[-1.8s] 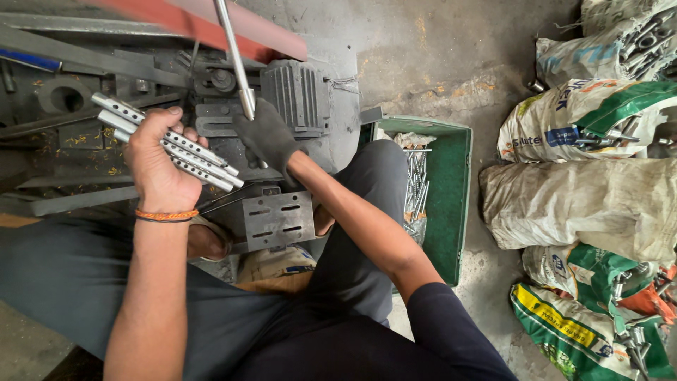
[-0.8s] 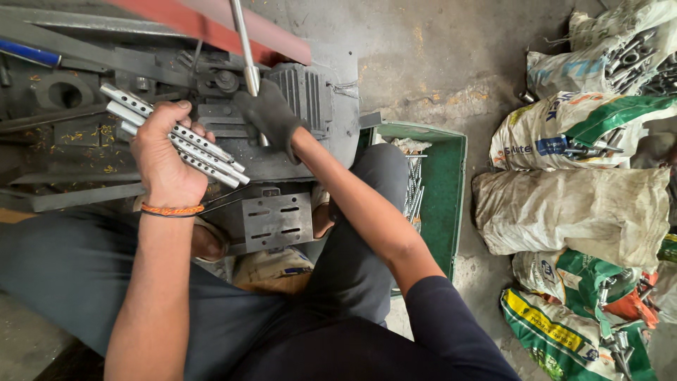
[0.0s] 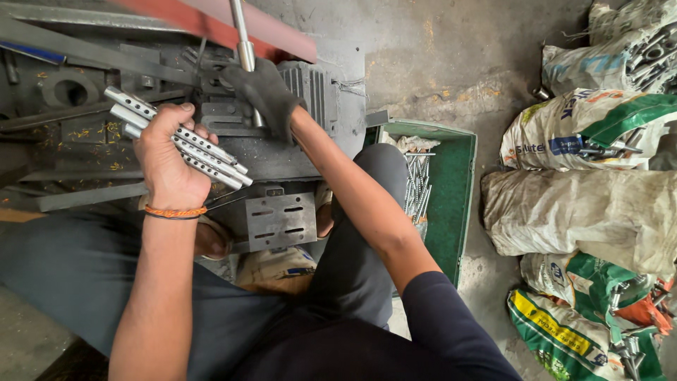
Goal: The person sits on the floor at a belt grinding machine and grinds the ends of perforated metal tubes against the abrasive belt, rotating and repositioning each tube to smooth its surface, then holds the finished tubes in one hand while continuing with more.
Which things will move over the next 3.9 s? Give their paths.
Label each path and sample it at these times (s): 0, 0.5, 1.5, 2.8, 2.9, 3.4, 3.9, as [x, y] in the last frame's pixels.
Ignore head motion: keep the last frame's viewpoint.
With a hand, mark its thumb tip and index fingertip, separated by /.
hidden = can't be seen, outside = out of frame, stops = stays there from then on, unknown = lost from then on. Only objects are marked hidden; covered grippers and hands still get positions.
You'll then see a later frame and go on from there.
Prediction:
bundle of perforated metal tubes: [179, 139] [181, 139] [182, 141] [180, 139] [175, 134] [193, 124] [129, 101]
steel holder rod with handle: [246, 57] [241, 47] [248, 40] [245, 54] [250, 63] [276, 131] [347, 182]
perforated metal tube: [238, 15] [234, 12] [246, 8] [237, 13] [238, 19] [220, 86] hidden
left hand: [184, 107]/[180, 116] [186, 109]/[181, 118] [188, 110]/[182, 119] [192, 110]/[180, 116] [196, 109]/[177, 111] [197, 108]/[189, 98] [129, 107]/[108, 90]
right hand: [222, 68]/[232, 84] [217, 58]/[221, 73] [228, 53]/[228, 65] [224, 65]/[222, 83] [225, 76]/[233, 89] [266, 156]/[264, 143] [339, 192]/[334, 180]

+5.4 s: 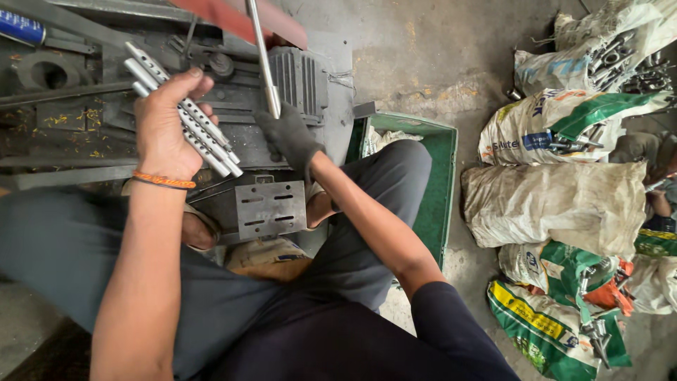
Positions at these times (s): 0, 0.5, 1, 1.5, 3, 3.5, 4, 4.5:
bundle of perforated metal tubes: [184, 112] [180, 111] [177, 109] [176, 109] [190, 102] [192, 106] [197, 107] [181, 112]
steel holder rod with handle: [273, 102] [265, 94] [249, 50] [232, 18] [330, 231] [311, 207] [271, 95] [261, 94]
perforated metal tube: [259, 38] [254, 33] [243, 14] outside hidden hidden hidden hidden
perforated metal tube: hidden hidden hidden hidden hidden [223, 96] [248, 31] [245, 26]
left hand: [194, 72]/[193, 77] [191, 71]/[185, 80] [187, 71]/[180, 81] [168, 59]/[171, 80] [168, 59]/[166, 60] [207, 79]/[199, 68] [201, 78]/[202, 78] [185, 80]/[174, 88]
right hand: [255, 111]/[264, 117] [248, 108]/[256, 113] [231, 66]/[236, 74] [209, 32]/[213, 43] [325, 242]/[319, 234] [296, 217]/[299, 217] [257, 105]/[263, 112] [248, 104]/[255, 108]

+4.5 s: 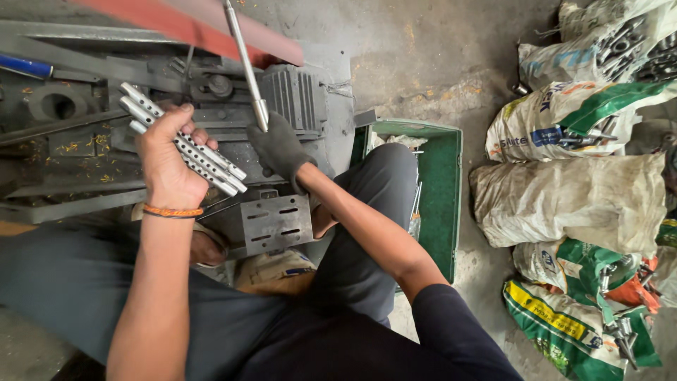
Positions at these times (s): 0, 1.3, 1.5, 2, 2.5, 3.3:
steel holder rod with handle: [261, 114] [258, 107] [255, 100] [253, 79] [246, 68] [240, 53]
perforated metal tube: [242, 51] [241, 49] [240, 43] [240, 31] [238, 31] [233, 25]
right hand: [249, 126]/[257, 129] [244, 121]/[254, 128] [241, 113]/[252, 122] [240, 96]/[248, 99] [227, 78]/[235, 87] [221, 66]/[229, 80]

